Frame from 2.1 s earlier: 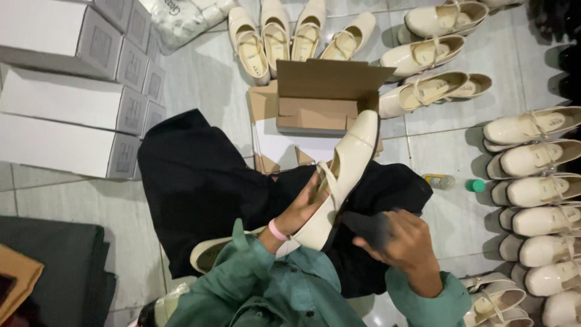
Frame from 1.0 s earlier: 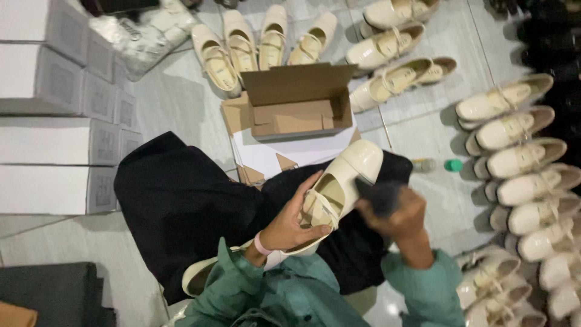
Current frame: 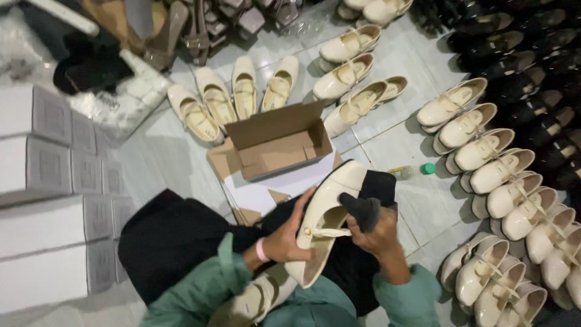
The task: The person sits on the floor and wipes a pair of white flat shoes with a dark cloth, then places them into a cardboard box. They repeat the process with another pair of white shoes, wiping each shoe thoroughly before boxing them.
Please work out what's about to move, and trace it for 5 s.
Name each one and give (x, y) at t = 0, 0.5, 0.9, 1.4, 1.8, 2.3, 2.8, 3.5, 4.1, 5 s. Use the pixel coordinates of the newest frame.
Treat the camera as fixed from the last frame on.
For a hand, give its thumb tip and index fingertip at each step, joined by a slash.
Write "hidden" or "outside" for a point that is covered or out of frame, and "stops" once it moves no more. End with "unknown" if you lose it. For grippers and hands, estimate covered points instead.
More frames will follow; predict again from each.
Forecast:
white flat shoe with strap: (325, 222) (311, 215) (308, 219) (307, 221) (306, 225) (315, 224) (311, 217) (311, 219) (313, 227) (313, 222)
dark cloth: (362, 210) (331, 209) (324, 214) (437, 183) (433, 169) (421, 170) (406, 193) (416, 178) (353, 217) (347, 210)
small clear bottle with green cap: (411, 171) (411, 171) (411, 171) (411, 171) (411, 171) (403, 163) (423, 164) (399, 169) (392, 164) (392, 164)
left hand: (320, 252)/(314, 184) (308, 248)/(300, 185) (296, 264)/(300, 189) (277, 245)/(304, 190) (273, 236)/(312, 198) (291, 239)/(311, 194) (305, 222)/(304, 187) (306, 224)/(306, 193) (306, 244)/(311, 198) (292, 230)/(314, 197)
right hand: (350, 210)/(352, 199) (333, 215)/(350, 208) (326, 222)/(342, 208) (425, 178)/(417, 189) (415, 166)/(430, 162) (405, 160)/(413, 168) (446, 175)/(434, 174) (403, 165)/(405, 173) (342, 231)/(349, 222) (335, 231)/(348, 229)

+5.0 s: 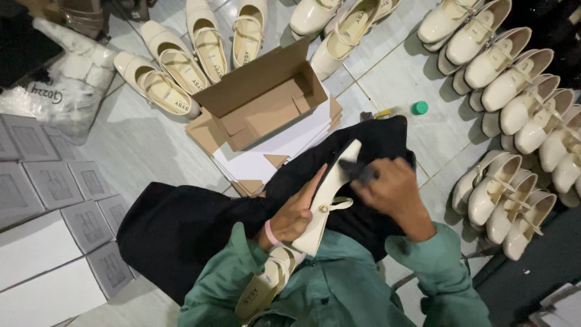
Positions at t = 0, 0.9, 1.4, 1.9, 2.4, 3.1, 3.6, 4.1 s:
white flat shoe with strap: (326, 197) (328, 193) (331, 195) (330, 195) (329, 194) (327, 189) (324, 179) (318, 178)
dark cloth: (358, 172) (360, 172) (372, 154) (359, 174) (343, 208) (331, 222) (330, 248) (336, 247)
left hand: (306, 214)/(321, 167) (322, 210)/(323, 166) (327, 216)/(324, 170) (309, 198)/(322, 164) (313, 191)/(317, 162) (307, 183)/(312, 161) (306, 174)/(327, 171) (287, 174)/(328, 177)
right hand: (349, 195)/(362, 192) (353, 189)/(369, 183) (364, 161)/(377, 164) (352, 189)/(367, 187) (349, 220)/(359, 209) (329, 239)/(351, 230) (345, 260)/(346, 247) (358, 244)/(362, 241)

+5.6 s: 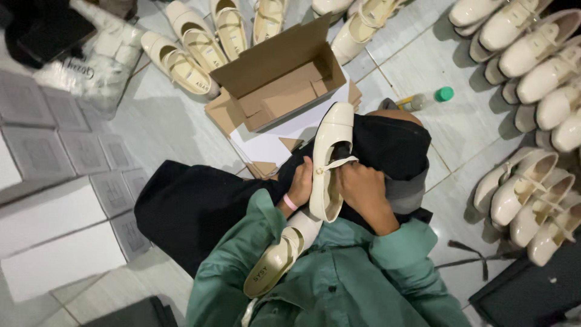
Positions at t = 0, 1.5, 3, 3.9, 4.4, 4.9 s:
white flat shoe with strap: (330, 162) (250, 197) (257, 205) (258, 204) stops
dark cloth: (343, 153) (319, 193) (270, 191) (269, 192) (270, 182) (457, 132)
left hand: (308, 157)/(325, 170) (273, 223)/(267, 205) (288, 241)/(271, 224) (293, 243)/(272, 223) (296, 244)/(277, 220) (287, 229)/(275, 217)
right hand: (338, 169)/(350, 175) (319, 205)/(320, 196) (271, 205)/(276, 196) (279, 203)/(282, 195) (276, 196)/(277, 184) (423, 147)/(439, 140)

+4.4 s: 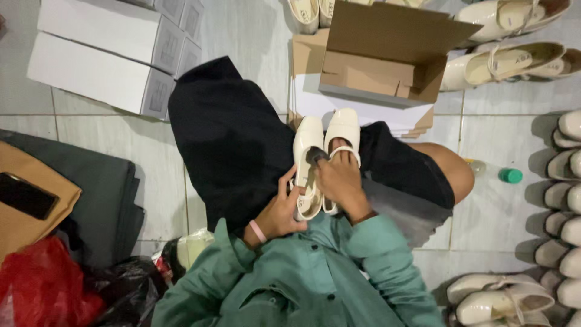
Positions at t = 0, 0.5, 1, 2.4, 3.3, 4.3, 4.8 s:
white flat shoe with strap: (308, 167) (308, 168) (306, 174) (350, 163) stops
white flat shoe with strap: (342, 151) (342, 151) (342, 151) (396, 189) (388, 186) (379, 187) (385, 182)
dark cloth: (317, 156) (512, 225) (528, 204) (536, 233) (560, 261) (396, 216) (389, 192)
small clear bottle with green cap: (492, 172) (492, 172) (492, 172) (518, 198) (531, 218) (524, 212) (524, 212)
left hand: (305, 223)/(303, 192) (307, 205)/(303, 189) (299, 193)/(290, 158) (380, 205)/(379, 171) (404, 179)/(426, 138) (376, 254)/(375, 211) (360, 243)/(389, 228)
right hand: (315, 172)/(321, 162) (470, 218)/(489, 221) (496, 193)/(546, 203) (537, 209)/(528, 210) (574, 237)/(563, 246) (391, 230)/(403, 226) (380, 204)/(392, 210)

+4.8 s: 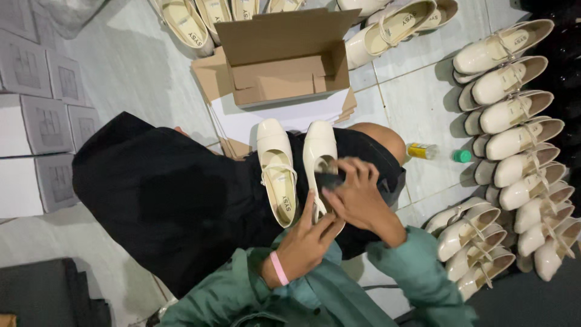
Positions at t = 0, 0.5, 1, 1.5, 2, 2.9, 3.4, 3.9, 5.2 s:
dark cloth: (330, 180) (349, 165) (348, 181) (357, 163) (347, 174) (397, 174) (384, 172) (386, 178) (386, 169)
right hand: (326, 196)/(339, 195) (329, 180)/(343, 174) (323, 198)/(326, 192) (326, 177)/(337, 175) (321, 195)/(328, 191) (356, 187)/(352, 173) (339, 188)/(346, 178) (337, 190)/(348, 188) (334, 180)/(343, 177)

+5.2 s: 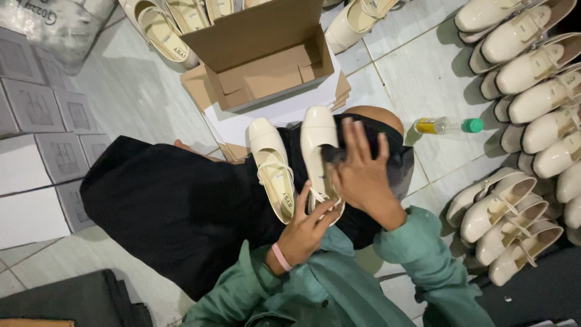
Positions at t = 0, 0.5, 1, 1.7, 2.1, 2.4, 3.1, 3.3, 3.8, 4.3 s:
white flat shoe with strap: (271, 169) (271, 169) (271, 169) (262, 169) (236, 201) (232, 180) (246, 195) (231, 192) (233, 154) (268, 67)
white flat shoe with strap: (321, 163) (309, 161) (304, 163) (295, 109) (231, 160) (218, 139) (222, 176) (222, 174) (216, 132) (265, 41)
dark cloth: (334, 155) (423, 171) (397, 148) stops
left hand: (320, 229)/(337, 213) (323, 228)/(312, 213) (318, 249)/(299, 232) (275, 226)/(278, 216) (214, 243)/(212, 219) (237, 234)/(196, 194) (214, 222)/(184, 179) (218, 213)/(186, 172) (197, 179)/(142, 140) (248, 89)/(212, 33)
right hand: (327, 168)/(337, 163) (443, 186)/(434, 181) (379, 182)/(358, 163) (307, 152)/(297, 95) (249, 173)/(217, 145) (237, 153)/(209, 127) (240, 188)/(214, 155) (272, 200)/(231, 145) (293, 144)/(256, 91) (317, 78)/(302, 10)

